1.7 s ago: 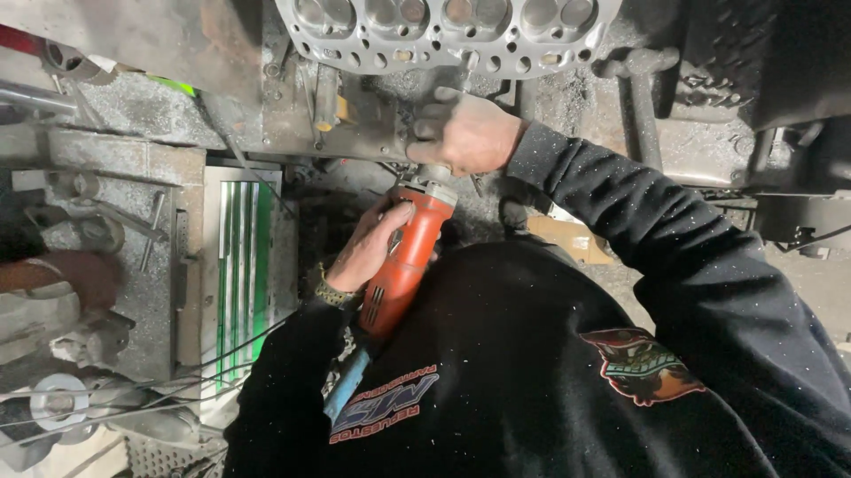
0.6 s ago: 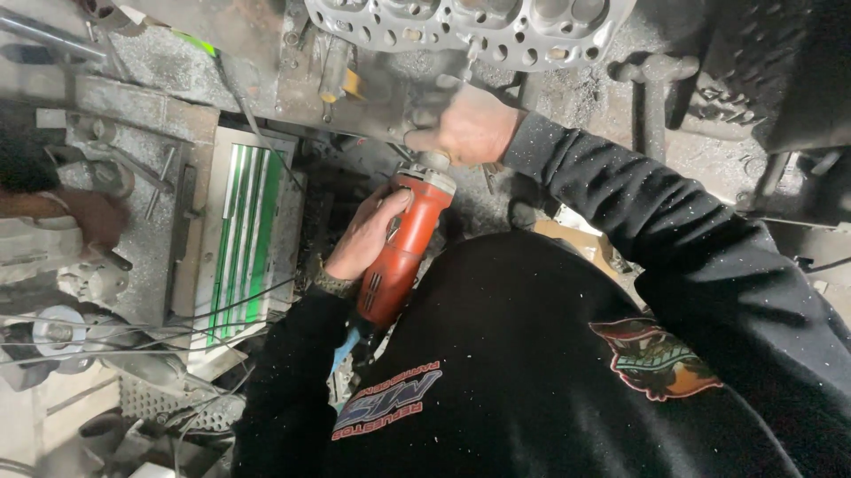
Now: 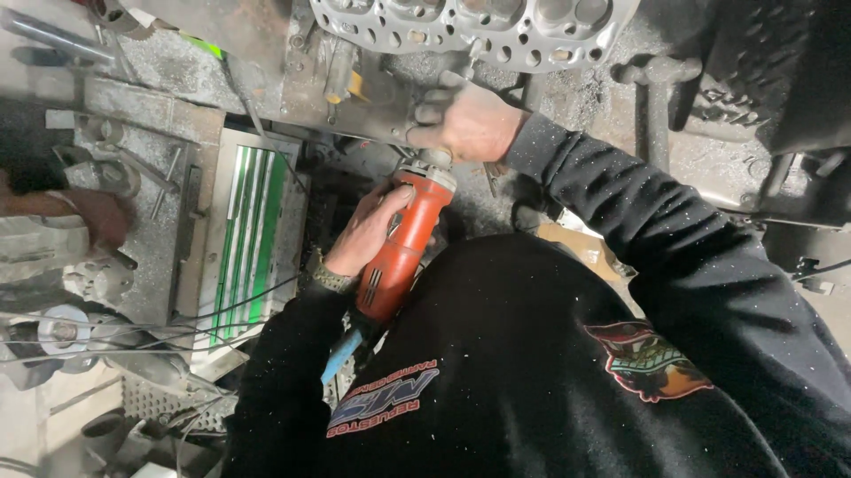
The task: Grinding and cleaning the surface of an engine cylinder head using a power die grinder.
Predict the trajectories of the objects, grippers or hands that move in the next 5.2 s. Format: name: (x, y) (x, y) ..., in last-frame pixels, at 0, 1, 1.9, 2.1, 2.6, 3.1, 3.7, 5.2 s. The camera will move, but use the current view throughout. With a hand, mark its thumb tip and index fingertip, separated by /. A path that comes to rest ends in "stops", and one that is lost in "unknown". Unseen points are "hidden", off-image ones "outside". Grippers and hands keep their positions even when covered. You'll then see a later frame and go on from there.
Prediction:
red electric die grinder: (419, 204) (410, 210) (412, 207) (407, 205) (411, 209) (407, 207) (373, 175) (411, 199)
left hand: (406, 191)/(423, 194) (399, 200)/(409, 190) (397, 192)/(410, 188) (396, 192)/(408, 185) (396, 192)/(409, 189) (393, 194)/(405, 185) (353, 179)/(382, 161) (394, 213)/(409, 187)
right hand: (449, 151)/(418, 135) (442, 155)/(422, 140) (445, 156)/(406, 139) (445, 157)/(407, 137) (440, 149)/(413, 134) (442, 155)/(405, 135) (401, 133)/(408, 117) (426, 159)/(409, 132)

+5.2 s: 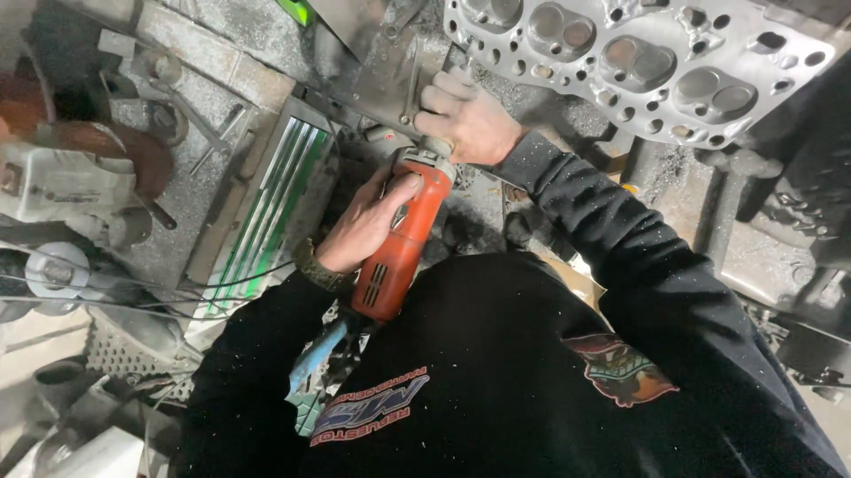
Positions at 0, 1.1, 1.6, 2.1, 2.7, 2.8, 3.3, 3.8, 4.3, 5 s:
red electric die grinder: (416, 193) (404, 180) (386, 175) (375, 171) (372, 166) (369, 163) (355, 212) (340, 180) (367, 73) (354, 53)
left hand: (396, 202)/(417, 180) (374, 198)/(401, 170) (360, 186)/(395, 160) (359, 173)/(390, 158) (363, 181)/(384, 151) (362, 186)/(380, 152) (372, 236)/(372, 187) (365, 210)/(353, 179) (389, 99)/(349, 32) (392, 97)/(352, 36)
right hand: (440, 158)/(430, 127) (430, 148)/(419, 118) (410, 136)/(415, 114) (413, 136)/(412, 111) (403, 132)/(403, 106) (400, 128)/(403, 103) (381, 149)/(380, 142) (455, 269)/(449, 237) (566, 176)/(564, 161) (465, 162)/(471, 146)

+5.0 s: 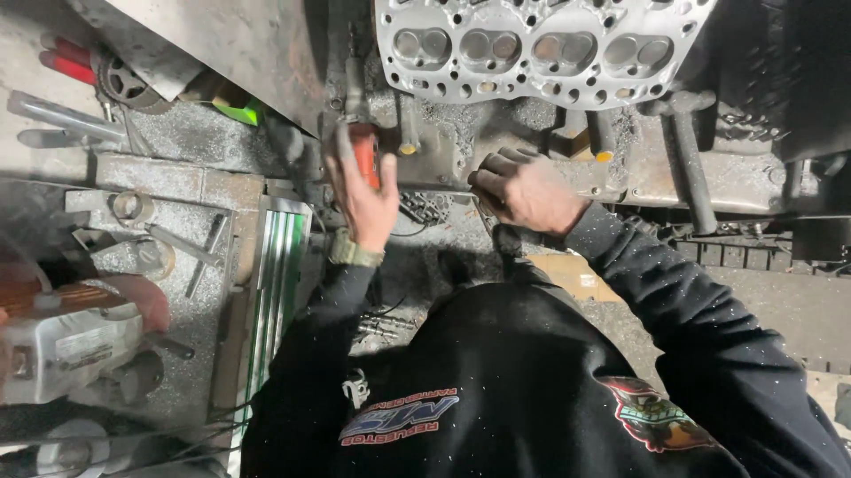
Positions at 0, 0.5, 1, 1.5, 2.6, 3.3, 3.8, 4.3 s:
red electric die grinder: (360, 139) (373, 151) stops
left hand: (394, 162)/(344, 123) (568, 210)/(542, 101) (501, 46)/(487, 18) (533, 75)/(536, 42) (469, 297)/(483, 285) unknown
right hand: (481, 197)/(481, 181) (411, 163)/(391, 140) (425, 233)/(414, 169) (405, 380)/(334, 308) (597, 335)/(569, 288) unknown

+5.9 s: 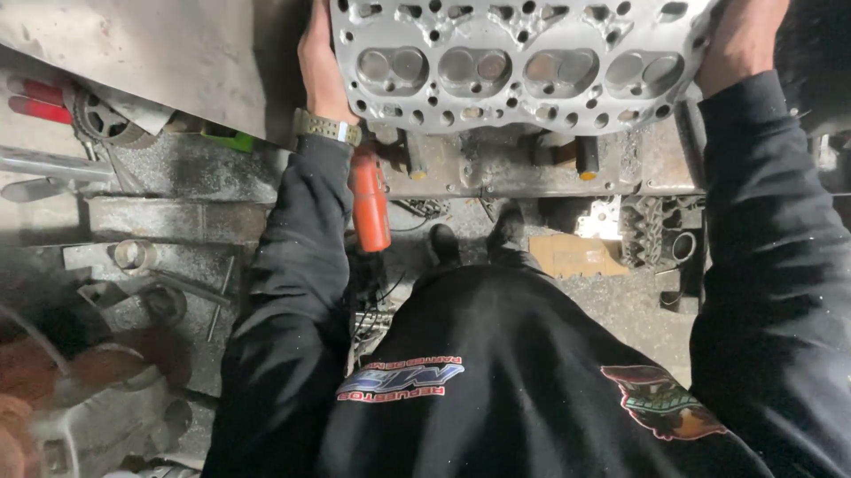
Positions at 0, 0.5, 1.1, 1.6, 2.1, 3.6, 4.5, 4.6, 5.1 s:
red electric die grinder: (364, 170) (364, 170) (372, 176) (392, 180) (466, 354) (562, 269) (567, 274) (567, 270) (544, 256)
silver engine cylinder head: (521, 53) (495, 64) (546, 56) stops
left hand: outside (306, 30)/(344, 18) (378, 165)/(341, 145) (401, 169)/(349, 153) (426, 350)/(427, 316) (478, 228)/(475, 209) (488, 231)/(484, 214) (485, 230)/(482, 211) (466, 221)/(453, 202)

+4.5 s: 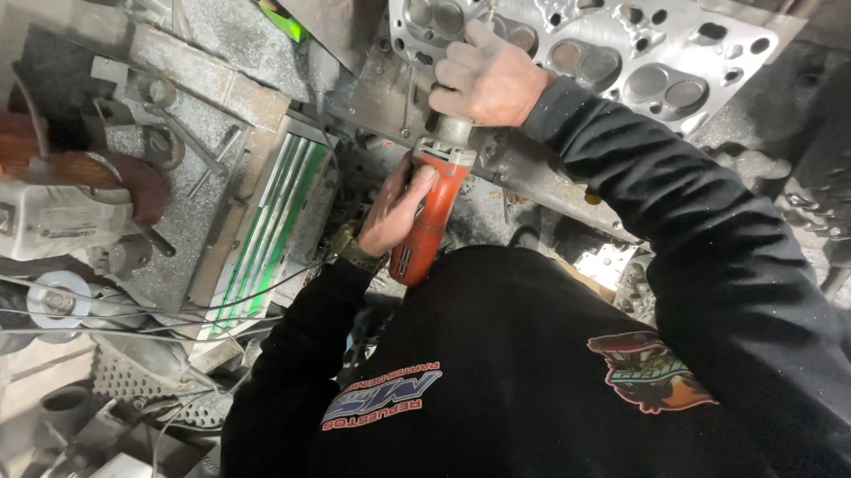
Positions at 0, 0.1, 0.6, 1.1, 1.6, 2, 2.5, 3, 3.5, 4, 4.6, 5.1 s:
red electric die grinder: (436, 183) (438, 182) (413, 155) (407, 154) (399, 141) (417, 163) (454, 172) (452, 154) (447, 139) (445, 122) (441, 99) (449, 91)
left hand: (429, 170)/(439, 161) (428, 170)/(438, 158) (412, 149)/(415, 137) (410, 142)/(418, 124) (401, 137)/(412, 119) (413, 158)/(430, 131) (452, 156)/(455, 118) (453, 145)/(461, 101) (454, 132)/(463, 86) (452, 115)/(461, 64) (456, 100)/(475, 73) (461, 96)/(478, 60)
right hand: (456, 101)/(457, 97) (457, 96)/(456, 94) (457, 77)/(465, 72) (463, 73)/(465, 71) (455, 59)/(467, 76) (467, 97)/(470, 95) (498, 93)/(502, 91) (509, 84)/(514, 78) (513, 77)/(516, 66) (523, 71)/(524, 62) (527, 67)/(524, 49) (533, 65)/(533, 50)

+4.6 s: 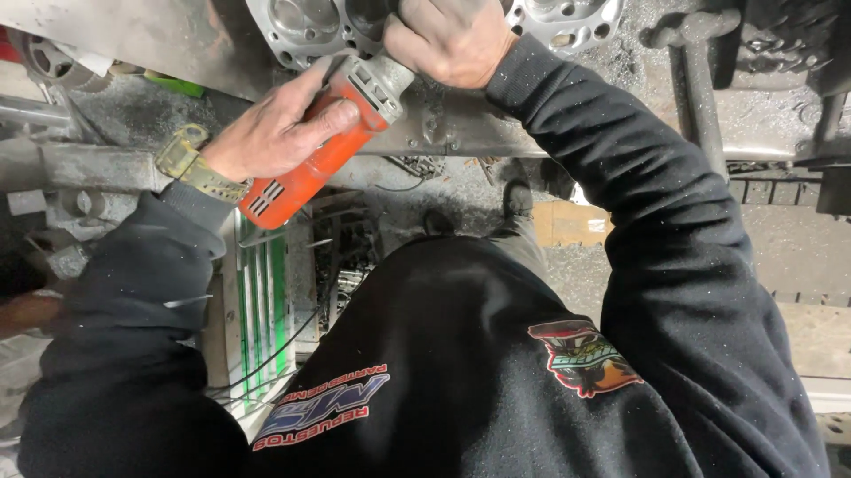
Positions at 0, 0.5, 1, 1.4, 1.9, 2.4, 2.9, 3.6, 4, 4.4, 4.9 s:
red electric die grinder: (347, 116) (355, 103) (394, 162) (472, 184) (518, 168) (527, 176) (519, 174) (524, 171) (513, 172) (514, 263) (492, 264)
left hand: (356, 114)/(371, 75) (362, 107)/(372, 59) (397, 154)/(389, 93) (468, 179)/(455, 140) (514, 163)/(505, 155) (517, 174)/(499, 159) (519, 172)/(503, 152) (515, 170)/(506, 159) (511, 189)/(513, 163) (544, 267)/(514, 229) (519, 268)/(486, 231)
right hand: (424, 44)/(410, 29) (431, 39)/(421, 25) (436, 65)/(442, 58) (475, 88)/(476, 86) (514, 90)/(515, 73) (523, 98)/(513, 90) (516, 97)/(514, 80) (521, 92)/(515, 82) (502, 92)/(505, 79) (505, 194)/(495, 190) (504, 198)/(493, 205)

